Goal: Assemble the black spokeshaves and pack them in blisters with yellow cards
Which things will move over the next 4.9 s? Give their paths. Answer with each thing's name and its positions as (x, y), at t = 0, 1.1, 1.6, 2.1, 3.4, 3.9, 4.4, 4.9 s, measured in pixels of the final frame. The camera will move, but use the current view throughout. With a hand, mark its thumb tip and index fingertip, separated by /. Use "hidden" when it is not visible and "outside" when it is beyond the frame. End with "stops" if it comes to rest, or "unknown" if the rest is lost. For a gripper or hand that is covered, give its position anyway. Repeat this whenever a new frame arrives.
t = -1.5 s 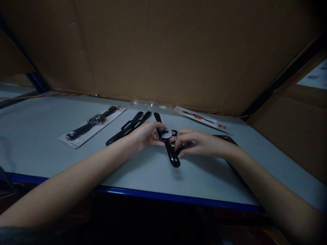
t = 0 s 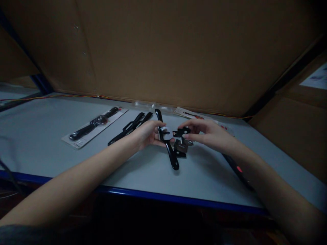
black spokeshave body: (166, 140) (173, 146) (171, 143) (171, 143) (173, 146) stops
steel spokeshave blade: (166, 133) (174, 141) (171, 138) (171, 139) hidden hidden hidden hidden
black cap plate: (181, 133) (176, 139) (173, 137) (172, 138) (173, 140) hidden hidden hidden
small silver thumbscrew: hidden hidden (194, 137) (189, 140) (173, 138) hidden hidden hidden
left hand: (167, 127)/(172, 130) (176, 140)/(177, 134) (172, 138)/(174, 132) (172, 140)/(174, 133) (175, 144)/(177, 137) stops
right hand: (182, 137)/(178, 132) (175, 133)/(183, 142) (190, 126)/(194, 131) (190, 144)/(191, 141) (178, 139)/(173, 138) (178, 140)/(172, 142) (177, 140)/(172, 140) (177, 138)/(176, 141)

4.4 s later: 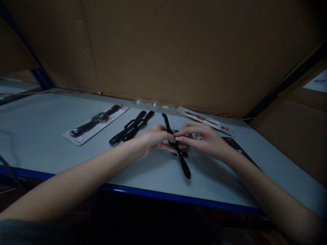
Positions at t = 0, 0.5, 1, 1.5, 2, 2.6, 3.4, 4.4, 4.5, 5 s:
right hand: (179, 139)/(174, 139) (179, 138)/(178, 141) (178, 135)/(178, 137) (179, 136)/(178, 136) (179, 137)/(176, 133) (180, 135)/(175, 136) (183, 132)/(182, 139) (182, 135)/(180, 138) (180, 137)/(180, 137) (180, 139)/(180, 138)

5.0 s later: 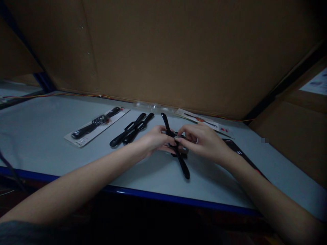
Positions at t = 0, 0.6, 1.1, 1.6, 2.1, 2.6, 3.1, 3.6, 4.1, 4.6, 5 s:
black spokeshave body: (174, 145) (175, 146) (175, 145) (175, 146) (170, 145) (168, 142) (167, 141) (164, 140) (168, 141) (174, 143) (173, 124)
black cap plate: hidden hidden hidden hidden (174, 140) (171, 138) (170, 138) hidden hidden hidden (175, 123)
clear plastic blister: (155, 107) (155, 107) (155, 107) (155, 107) (155, 107) (155, 107) (155, 107) (154, 105) (170, 161) (171, 146) (170, 114)
left hand: (176, 144)/(176, 133) (176, 145)/(176, 134) (177, 146)/(176, 134) (179, 147)/(178, 134) (176, 143)/(176, 131) (178, 142)/(175, 130) (170, 130)/(173, 133) (169, 125)/(171, 132) unknown
right hand: (179, 140)/(179, 140) (179, 141)/(179, 141) (179, 141)/(177, 138) (178, 138)/(183, 145) (191, 128)/(195, 133) (205, 121)/(207, 125) (179, 116)/(177, 108) (168, 105)/(169, 103) (192, 121)/(182, 119) (184, 116)/(180, 101) (176, 136)/(174, 125)

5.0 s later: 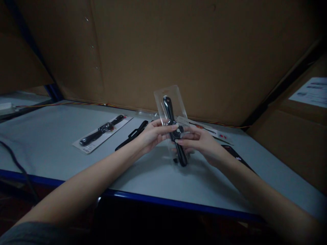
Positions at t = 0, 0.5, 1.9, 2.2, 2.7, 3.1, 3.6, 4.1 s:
black spokeshave body: (175, 132) (172, 136) (163, 149) (166, 151) (164, 158) stops
clear plastic blister: (174, 126) (167, 123) (160, 152) (164, 153) (160, 162) (164, 161) stops
yellow backing card: (207, 131) (207, 131) (203, 104) (206, 134) (184, 128) (218, 113) (235, 107) (231, 109)
left hand: (177, 128)/(175, 123) (180, 124)/(180, 129) (172, 140)/(170, 140) (175, 130)/(176, 140) (182, 147)/(184, 143) (185, 153)/(185, 151) (183, 159)/(183, 153) (184, 161)/(183, 155)
right hand: (178, 143)/(175, 133) (179, 141)/(177, 141) (220, 111)/(220, 109) (210, 119)/(210, 118) (209, 115)/(206, 108) (214, 114)/(213, 111) (227, 111)/(230, 107) (223, 112)/(225, 108)

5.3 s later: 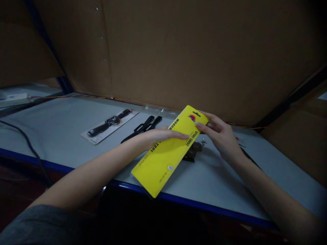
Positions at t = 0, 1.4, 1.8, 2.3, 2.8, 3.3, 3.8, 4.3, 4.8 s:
black spokeshave body: hidden hidden hidden (169, 121) (118, 119) (121, 127) (128, 127) stops
clear plastic blister: hidden hidden hidden (177, 122) (122, 121) (124, 128) (129, 130) stops
yellow backing card: (171, 149) (167, 133) (167, 133) (181, 115) (123, 122) (124, 130) (129, 132) stops
black spokeshave body: (140, 128) (140, 128) (140, 128) (140, 128) (140, 128) (140, 128) (140, 128) (141, 130) (144, 116)
left hand: (190, 138)/(189, 139) (176, 118)/(173, 116) (175, 118)/(172, 114) (185, 114)/(184, 105) (133, 123)/(125, 108) (138, 123)/(125, 113) (143, 122)/(141, 118) (150, 131)/(140, 126) (152, 111)/(148, 112)
right hand: (196, 126)/(196, 114) (173, 165)/(167, 155) (175, 166)/(170, 155) (174, 159)/(167, 149) (199, 130)/(194, 128) (199, 130)/(194, 129) (199, 130)/(195, 130) (201, 129)/(198, 130) (199, 132)/(198, 133)

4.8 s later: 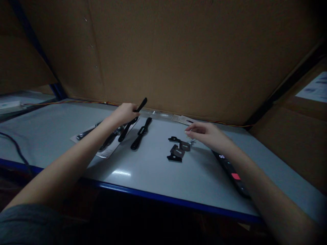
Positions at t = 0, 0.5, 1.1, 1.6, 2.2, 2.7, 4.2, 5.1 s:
black spokeshave body: (133, 119) (161, 118) (165, 144) (173, 151) (173, 151) (164, 139) (169, 147) (166, 144)
steel spokeshave blade: (185, 146) (186, 146) (184, 149) (176, 145) (174, 147) (164, 134) (167, 142) (166, 139)
black cap plate: (174, 140) (174, 140) (174, 140) hidden hidden hidden (169, 142) (166, 141)
left hand: (142, 114)/(139, 116) (167, 108)/(164, 113) (166, 133)/(172, 141) (173, 137)/(181, 144) (175, 133)/(180, 142) (167, 134)/(163, 131) (171, 141)/(171, 138) (170, 142)/(166, 136)
right hand: (185, 133)/(185, 134) (182, 148)/(187, 143) (184, 153)/(187, 144) (173, 140)/(175, 139) (176, 134)/(177, 130) (173, 144)/(173, 140) (169, 144)/(170, 138) (190, 149)/(192, 145)

